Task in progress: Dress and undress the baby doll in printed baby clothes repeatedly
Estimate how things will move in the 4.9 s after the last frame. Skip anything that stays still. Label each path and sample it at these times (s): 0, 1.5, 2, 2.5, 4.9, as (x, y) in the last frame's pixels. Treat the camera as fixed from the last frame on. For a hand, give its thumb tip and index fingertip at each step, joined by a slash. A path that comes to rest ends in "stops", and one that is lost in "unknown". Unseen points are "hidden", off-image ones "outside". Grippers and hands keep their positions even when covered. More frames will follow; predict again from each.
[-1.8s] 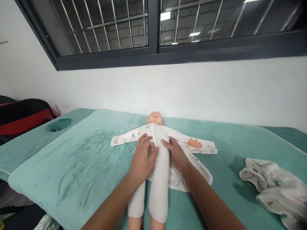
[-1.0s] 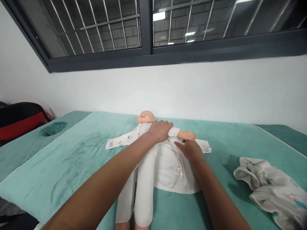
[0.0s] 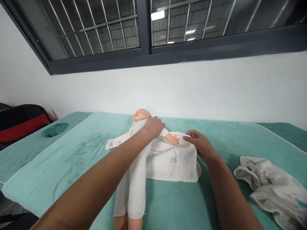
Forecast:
baby doll: (138, 147) (144, 154) stops
printed long-sleeved baby shirt: (167, 155) (158, 146) (143, 146) (143, 146) (154, 145)
left hand: (157, 132)/(162, 130) (144, 133)/(144, 132) (129, 172)/(130, 166) (125, 179)/(131, 174) unknown
right hand: (184, 137)/(187, 136) (176, 134)/(175, 135) (151, 149)/(153, 149) (147, 135)/(151, 135) unknown

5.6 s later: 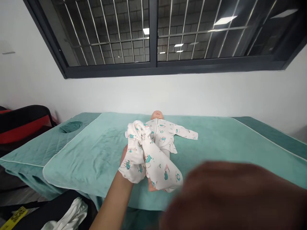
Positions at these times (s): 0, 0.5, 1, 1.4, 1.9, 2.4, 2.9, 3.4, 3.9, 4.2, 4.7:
printed baby pants: hidden (159, 171) (153, 168) (158, 168) (155, 170) (154, 177) (151, 178) (148, 167) (157, 185) (159, 200) (156, 184)

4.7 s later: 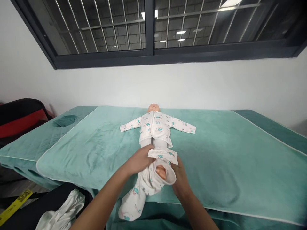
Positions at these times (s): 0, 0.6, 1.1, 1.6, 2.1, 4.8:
printed baby pants: (150, 179) (157, 165) (157, 160) (154, 157) (153, 153) (147, 168)
left hand: (156, 157)/(158, 155) (158, 149)/(157, 146) (163, 145)/(162, 145) (155, 130)/(156, 130) (150, 132)/(152, 131) (137, 159)/(137, 155)
right hand: (165, 159)/(164, 151) (170, 155)/(167, 146) (173, 144)/(172, 140) (167, 138)/(162, 134) (153, 133)/(149, 135) unknown

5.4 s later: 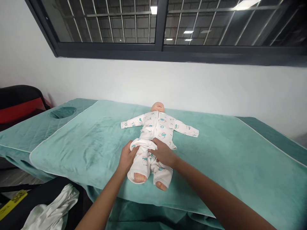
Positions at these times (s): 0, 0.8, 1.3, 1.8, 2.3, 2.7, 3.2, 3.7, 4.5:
printed long-sleeved baby shirt: (157, 127) (157, 127) (159, 127) (172, 127) stops
printed baby pants: (150, 163) (153, 159) (153, 159) (155, 160) (153, 153) (155, 155) (157, 145) (158, 138) (159, 136)
left hand: (139, 145)/(139, 148) (138, 135)/(139, 132) (144, 129)/(143, 132) (143, 143)/(143, 143) (146, 126)/(145, 127) (143, 134)/(140, 137) (145, 121)/(143, 123) (147, 121)/(147, 123) (149, 117)/(146, 122)
right hand: (149, 149)/(152, 148) (156, 142)/(157, 140) (176, 132)/(176, 136) (170, 148)/(170, 148) (155, 138)/(157, 139) (168, 142)/(175, 143) (168, 123)/(167, 125) (163, 116)/(167, 117) (165, 117)/(169, 119)

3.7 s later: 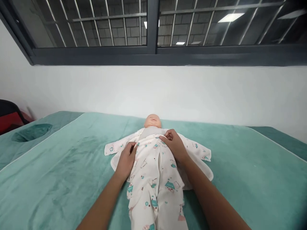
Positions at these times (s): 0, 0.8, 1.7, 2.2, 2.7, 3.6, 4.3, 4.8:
printed baby pants: (154, 180) (155, 177) (155, 177) (154, 176) (152, 175) (152, 176) (153, 169) (153, 168)
left hand: (138, 145)/(139, 147) (141, 138)/(137, 145) (136, 162)/(143, 154) (139, 153)/(141, 150) (140, 148)/(136, 147) (136, 131)/(138, 135) (143, 130)/(141, 134) (140, 129)/(140, 128)

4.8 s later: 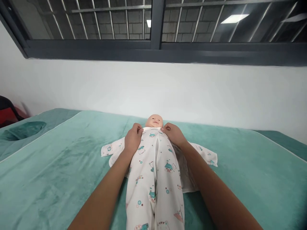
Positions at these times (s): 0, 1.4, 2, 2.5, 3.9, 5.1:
baby doll: (154, 157) (156, 167) (154, 165) (155, 166) (152, 185) (152, 176)
printed long-sleeved baby shirt: (187, 166) (187, 166) (187, 166) (187, 166) (187, 166) (180, 166)
printed baby pants: (155, 176) (162, 199) (155, 197) (157, 196) (152, 227) outside
left hand: (141, 130)/(142, 129) (143, 156)/(144, 153) (140, 149)/(140, 148) (142, 151)/(142, 150) (144, 205)/(145, 189) (109, 159)/(115, 161)
right hand: (162, 129)/(164, 132) (171, 153)/(165, 146) (171, 152)/(165, 147) (169, 150)/(168, 150) (167, 218)/(154, 207) (191, 165)/(188, 160)

